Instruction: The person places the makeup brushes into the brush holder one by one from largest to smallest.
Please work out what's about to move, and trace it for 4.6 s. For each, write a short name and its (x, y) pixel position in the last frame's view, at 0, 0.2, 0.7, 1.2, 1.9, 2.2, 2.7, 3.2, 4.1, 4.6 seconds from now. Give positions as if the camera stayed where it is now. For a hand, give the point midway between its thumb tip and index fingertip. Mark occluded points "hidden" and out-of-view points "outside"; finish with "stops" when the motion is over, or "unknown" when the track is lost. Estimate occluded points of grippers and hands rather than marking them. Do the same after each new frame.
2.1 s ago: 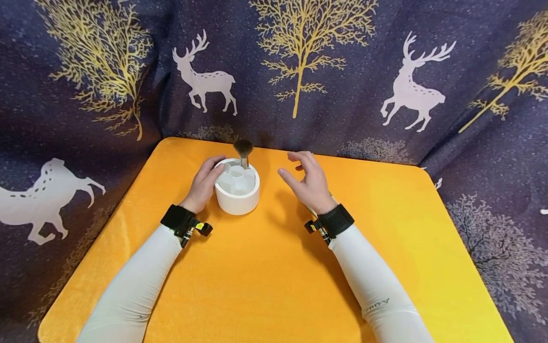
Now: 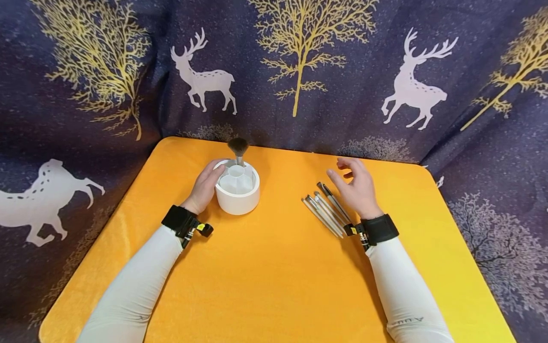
right hand: (333, 166) (336, 169) (339, 175) (336, 185) (333, 193) (333, 194) stops

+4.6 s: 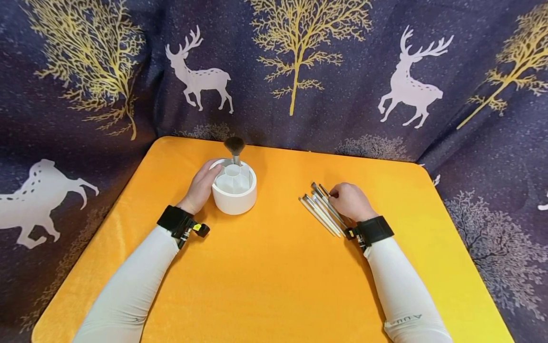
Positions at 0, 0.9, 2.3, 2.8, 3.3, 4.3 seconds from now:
medium makeup brush with dark ferrule: (330, 204) (329, 205) (328, 203) (327, 195) (326, 187) (317, 173)
right hand: (329, 197) (326, 196) (323, 199) (323, 192) (322, 184) (315, 172)

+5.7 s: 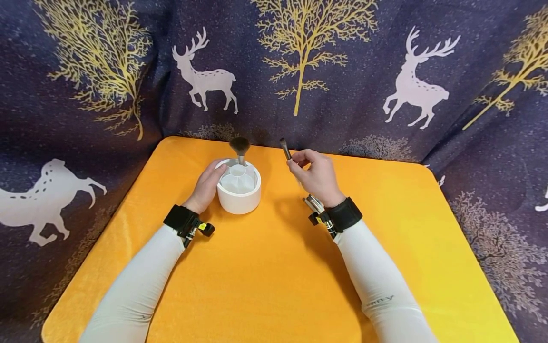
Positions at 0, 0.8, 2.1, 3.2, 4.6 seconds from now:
medium makeup brush with dark ferrule: (291, 163) (269, 160) (253, 161) (256, 170) (256, 170)
right hand: (290, 162) (267, 158) (252, 155) (266, 150) (322, 161)

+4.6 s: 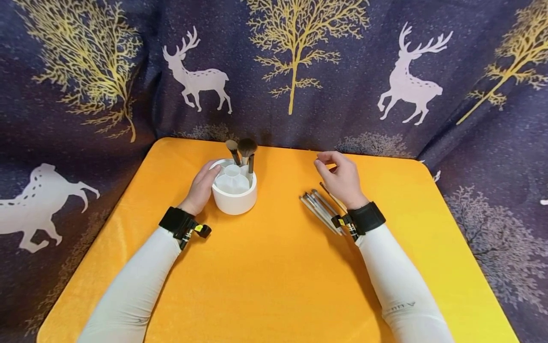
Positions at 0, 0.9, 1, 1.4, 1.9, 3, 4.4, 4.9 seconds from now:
thin white-handled makeup brush: (323, 213) (323, 213) (323, 213) (323, 213) (323, 213) (323, 212) (323, 208) (329, 197)
right hand: (316, 160) (325, 166) (325, 168) (327, 172) (325, 182) (314, 208) (316, 205) (323, 191)

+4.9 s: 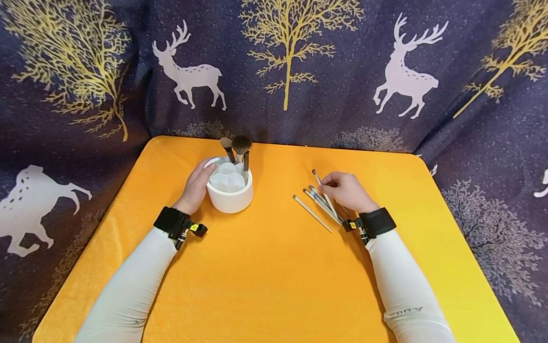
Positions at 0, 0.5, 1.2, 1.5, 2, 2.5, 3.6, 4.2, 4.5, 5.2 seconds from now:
thin white-handled makeup brush: (325, 193) (328, 189) (326, 184) (325, 182) (321, 174) (317, 171) (295, 164) (286, 162) (279, 161) (266, 160)
right hand: (319, 187) (322, 182) (322, 178) (320, 175) (319, 169) (314, 166) (293, 159) (285, 157) (278, 158) (264, 155)

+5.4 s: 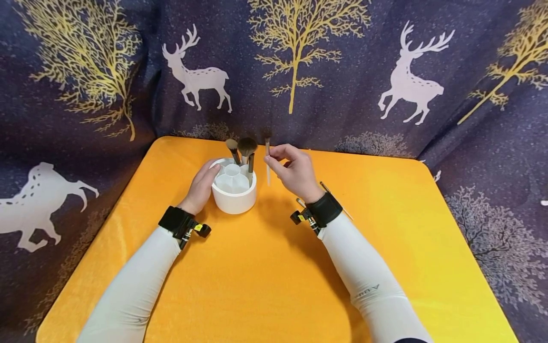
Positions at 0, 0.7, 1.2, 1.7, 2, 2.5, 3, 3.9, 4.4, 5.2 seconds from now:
thin white-handled makeup brush: (268, 162) (258, 160) (254, 160) (251, 165) (248, 172) stops
right hand: (266, 157) (256, 155) (253, 155) (249, 158) (247, 160) (255, 160) (263, 161) (281, 168) (291, 170) (310, 172)

